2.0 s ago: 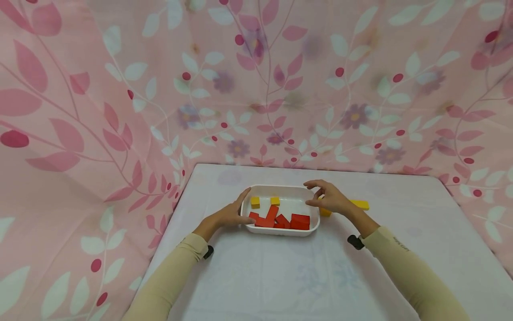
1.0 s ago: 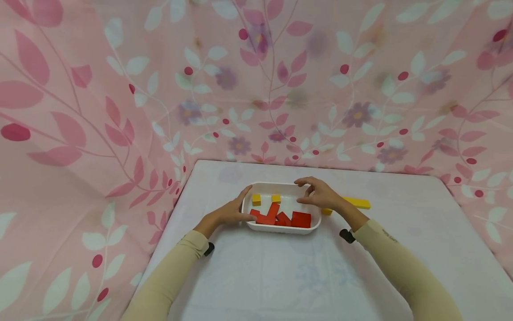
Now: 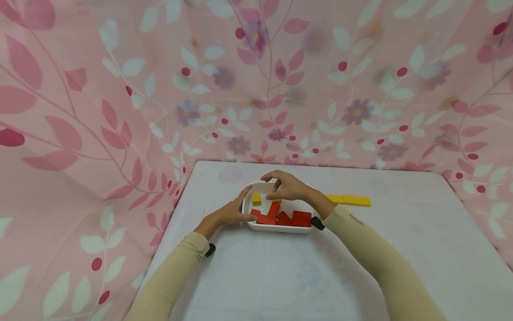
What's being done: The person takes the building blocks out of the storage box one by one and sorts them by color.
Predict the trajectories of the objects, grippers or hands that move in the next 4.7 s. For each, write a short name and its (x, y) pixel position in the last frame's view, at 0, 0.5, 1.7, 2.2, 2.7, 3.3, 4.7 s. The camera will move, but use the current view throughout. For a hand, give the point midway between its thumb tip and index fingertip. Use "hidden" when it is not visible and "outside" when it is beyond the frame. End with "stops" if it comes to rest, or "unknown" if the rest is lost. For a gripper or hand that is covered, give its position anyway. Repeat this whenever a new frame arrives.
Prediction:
right hand: (262, 190) (255, 192) (252, 197) (251, 200) (252, 203) (255, 203) (260, 198)

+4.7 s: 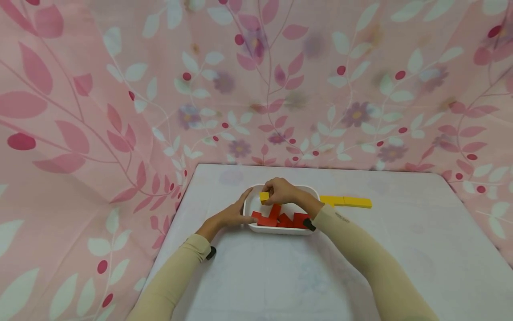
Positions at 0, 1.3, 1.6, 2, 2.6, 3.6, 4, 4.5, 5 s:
small yellow cube: (265, 196) (293, 191) (304, 192) (324, 192) (342, 200) (339, 208) stops
right hand: (261, 200) (289, 194) (301, 195) (321, 195) (339, 202) (336, 209) (336, 210) (335, 209) (340, 206)

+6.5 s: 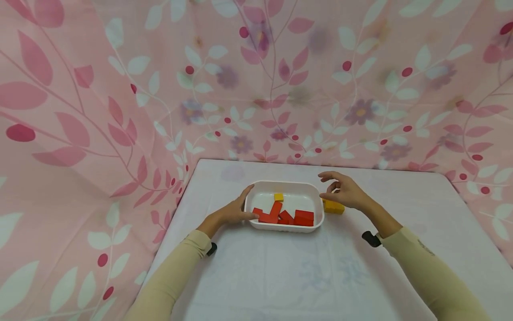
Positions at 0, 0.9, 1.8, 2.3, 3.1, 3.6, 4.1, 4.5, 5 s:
right hand: (318, 188) (297, 184) (282, 179) (276, 184) (273, 193) (274, 198) (274, 201) (275, 207) (274, 201)

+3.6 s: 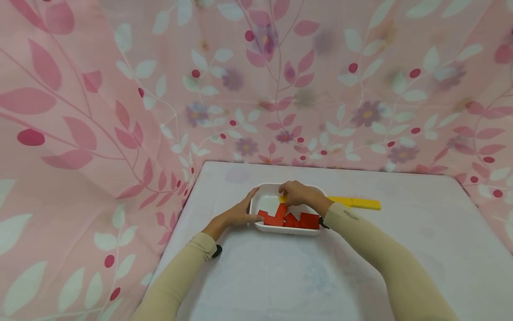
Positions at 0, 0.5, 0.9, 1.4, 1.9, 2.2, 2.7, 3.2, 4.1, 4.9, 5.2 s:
small yellow cube: (283, 199) (281, 200) (281, 199) (282, 199) (281, 197) (284, 198) (298, 197) (319, 197) (362, 204) (357, 210) (356, 211)
right hand: (279, 201) (279, 204) (280, 210) (279, 204) (275, 201) (279, 202) (291, 201) (313, 199) (357, 206) (353, 213) (352, 213)

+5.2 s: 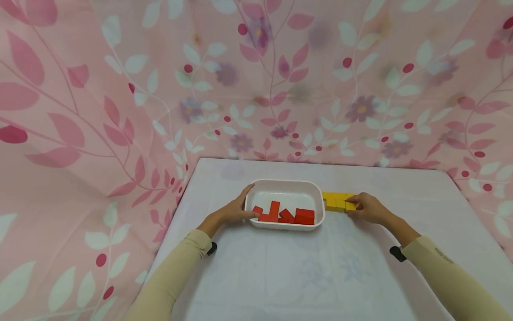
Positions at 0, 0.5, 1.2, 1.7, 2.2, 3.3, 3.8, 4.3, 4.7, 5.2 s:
right hand: (347, 209) (346, 210) (350, 210) (353, 205) (347, 197) (316, 199) (304, 203) (297, 211) (295, 218) (294, 222)

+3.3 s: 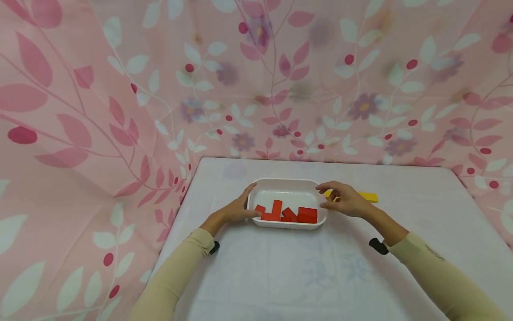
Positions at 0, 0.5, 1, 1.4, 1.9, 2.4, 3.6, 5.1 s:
red rectangular block: (307, 218) (307, 218) (307, 218) (307, 218) (303, 216) (303, 216) (307, 204) (340, 204)
right hand: (318, 198) (306, 202) (299, 209) (297, 217) (297, 220) (298, 221) (305, 202) (347, 206)

